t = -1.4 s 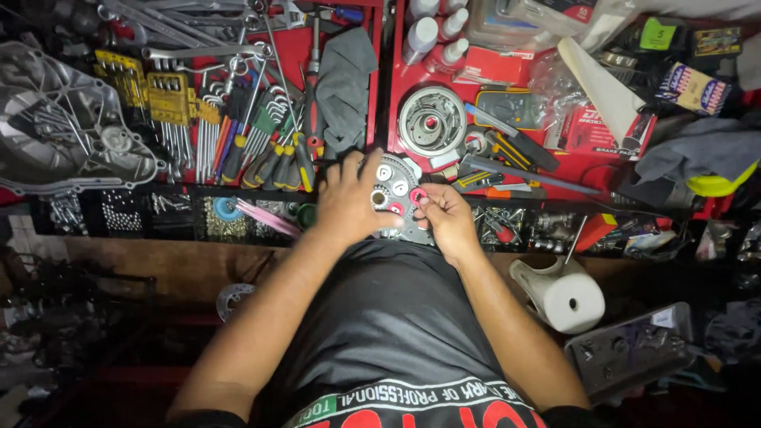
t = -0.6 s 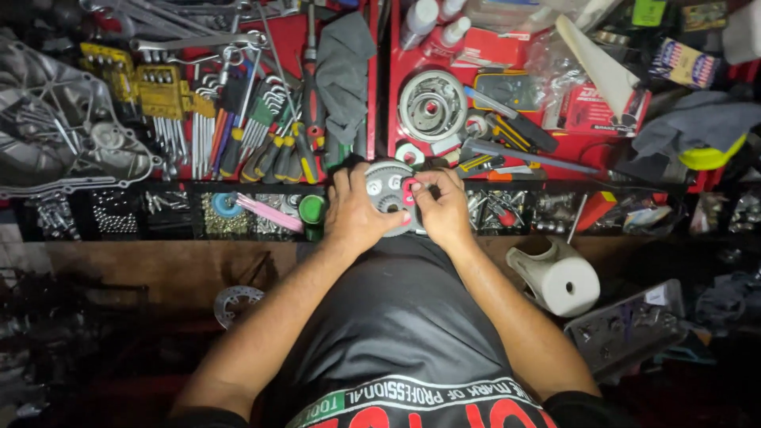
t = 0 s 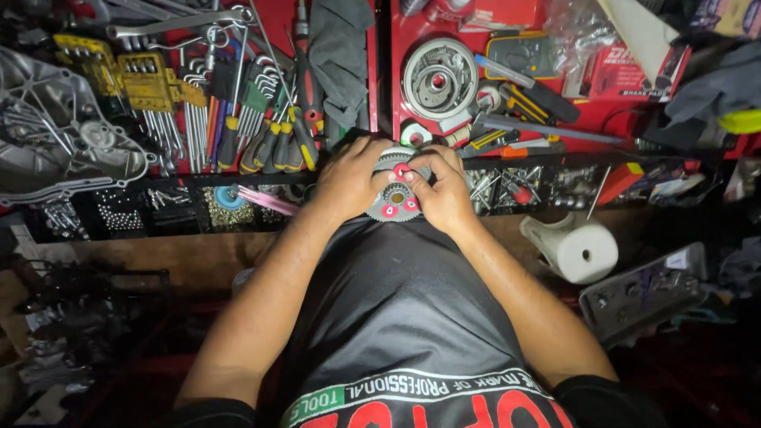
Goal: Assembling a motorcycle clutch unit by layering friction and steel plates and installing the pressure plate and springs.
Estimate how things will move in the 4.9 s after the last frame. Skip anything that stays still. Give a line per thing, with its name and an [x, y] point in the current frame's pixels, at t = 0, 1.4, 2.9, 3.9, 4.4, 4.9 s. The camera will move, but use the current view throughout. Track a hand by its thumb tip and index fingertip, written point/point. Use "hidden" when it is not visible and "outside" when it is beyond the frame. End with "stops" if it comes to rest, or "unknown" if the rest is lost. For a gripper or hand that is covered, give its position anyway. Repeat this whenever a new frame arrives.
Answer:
left hand: [392, 176]/[391, 142] [403, 172]/[402, 143] [397, 168]/[397, 143] [317, 343]/[300, 333] outside outside
right hand: [407, 174]/[412, 164] [409, 174]/[412, 145] [406, 170]/[408, 148] [458, 246]/[447, 230] unknown

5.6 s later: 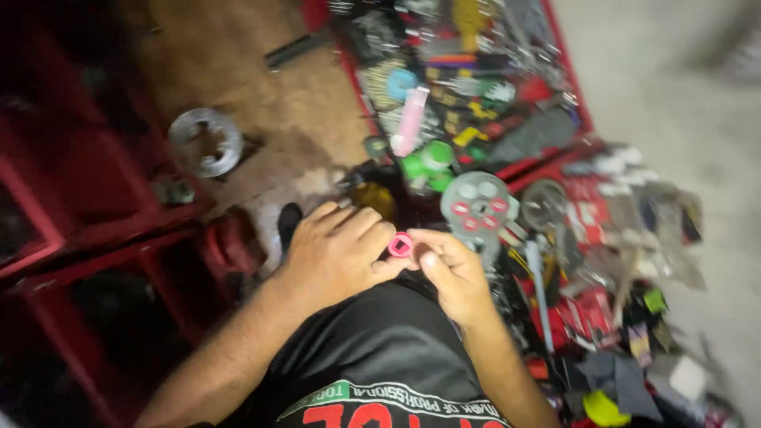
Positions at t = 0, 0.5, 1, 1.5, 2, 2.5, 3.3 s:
red rubber damper ring: [401, 246] [532, 230] [526, 202] [509, 177] [508, 174] [502, 177] [503, 178]
left hand: [397, 247]/[385, 237] [524, 221]/[522, 221] [479, 184]/[486, 167] [493, 188]/[496, 165] [497, 181]/[500, 164] [500, 183]/[499, 168] [491, 195]/[495, 171]
right hand: [427, 253]/[413, 232] [520, 241]/[507, 235] [524, 210]/[517, 211] [506, 186]/[509, 195] [506, 181]/[505, 159] [501, 181]/[501, 168] [497, 190]/[503, 169]

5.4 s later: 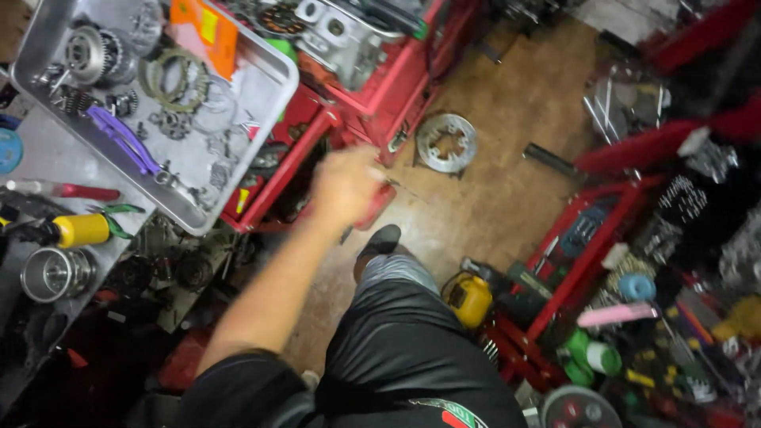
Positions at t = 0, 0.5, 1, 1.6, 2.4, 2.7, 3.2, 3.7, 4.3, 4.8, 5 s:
round metal clutch basket with gear teeth: [579, 411] [573, 401] [567, 392] outside [598, 422] [599, 420] [602, 420] [596, 421] stops
red rubber damper ring: [252, 131] [247, 127] [283, 109] outside outside [617, 424] [605, 413] [601, 412] stops
left hand: [375, 182]/[382, 164] [251, 137]/[248, 130] [289, 123]/[285, 119] outside [585, 414]/[590, 389] [588, 416]/[592, 389] [593, 413]/[592, 389] [593, 406]/[589, 388] [594, 415]/[597, 388] [593, 409]/[595, 388] [589, 406]/[593, 387]

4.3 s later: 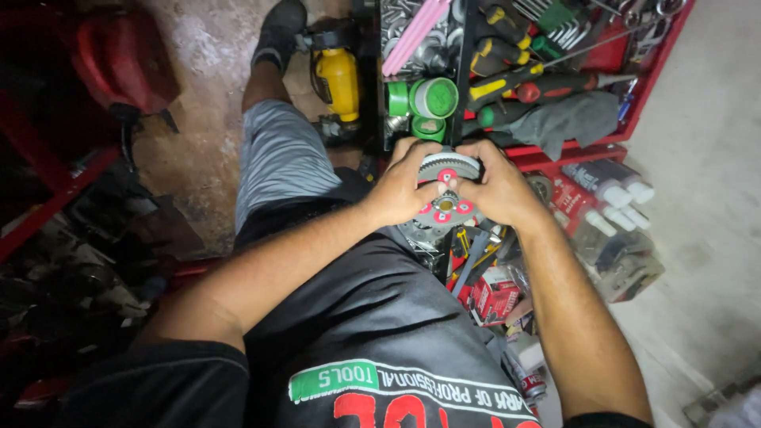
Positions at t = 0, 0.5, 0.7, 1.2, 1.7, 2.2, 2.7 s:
round metal clutch basket with gear teeth: [446, 191] [444, 195] [445, 192] [446, 191] [444, 190] [427, 228] [360, 297]
left hand: [442, 183]/[438, 147] [439, 177]/[436, 148] [437, 173]/[436, 146] [437, 180]/[439, 145] [442, 185]/[440, 149] [411, 253]/[419, 212] [337, 325]/[351, 267]
right hand: [449, 183]/[456, 151] [449, 179]/[456, 152] [448, 177]/[456, 153] [448, 183]/[459, 152] [448, 183]/[462, 148] [434, 239]/[449, 204] [382, 291]/[405, 249]

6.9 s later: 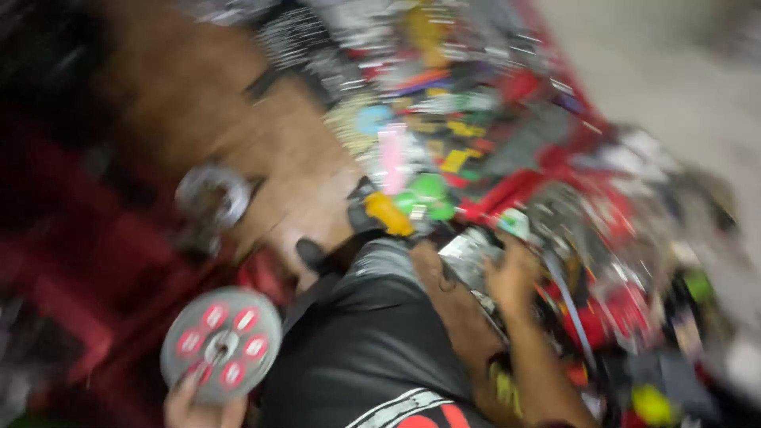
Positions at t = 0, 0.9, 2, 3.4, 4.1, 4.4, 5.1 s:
round metal clutch basket with gear teeth: [222, 345] [213, 362] [236, 338] [240, 336] [276, 401] outside outside
round silver cover plate: [473, 254] [249, 348] [243, 343] [246, 340] [285, 402] outside outside
left hand: [243, 379]/[200, 379] [187, 399]/[182, 341] [203, 361]/[188, 326] [212, 359]/[193, 328] [268, 426]/[242, 412] outside outside
right hand: [486, 259]/[500, 238] [290, 299]/[289, 276] [250, 313]/[239, 272] [250, 313]/[238, 274] [269, 379]/[244, 353] [268, 397]/[251, 368] [325, 402]/[311, 397]

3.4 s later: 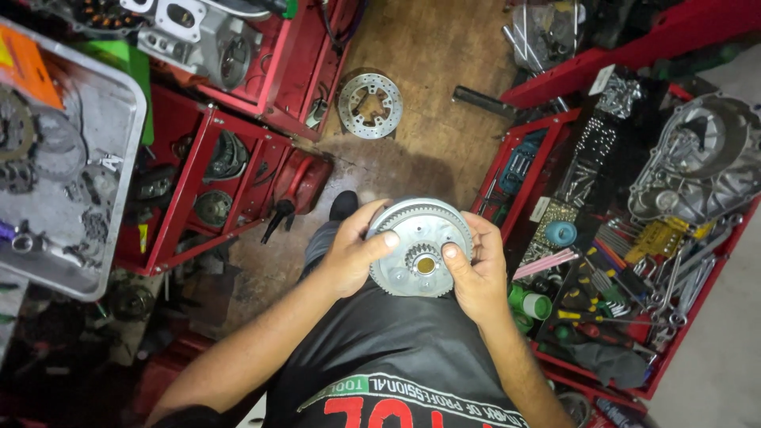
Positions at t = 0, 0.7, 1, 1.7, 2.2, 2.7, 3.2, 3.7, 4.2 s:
round metal clutch basket with gear teeth: [421, 247] [364, 307] [320, 336] [174, 419] [135, 407] [113, 376] [51, 354] [40, 354] outside
round silver cover plate: [421, 256] [370, 315] [325, 340] [177, 418] [139, 406] [119, 373] [57, 356] [47, 359] hidden
small metal rivet: hidden hidden hidden hidden [78, 168] [92, 146] outside outside hidden
left hand: [404, 240]/[398, 201] [352, 317]/[324, 278] [308, 344]/[283, 311] outside/[151, 408] outside/[111, 413] [97, 393]/[87, 385] [39, 365]/[23, 341] [33, 363]/[16, 334] [7, 366]/outside
right hand: [449, 247]/[465, 215] [384, 290]/[383, 251] [361, 296]/[352, 258] [319, 329]/[309, 311] [93, 172]/[79, 161] [86, 140]/[97, 135] outside outside [48, 356]/outside

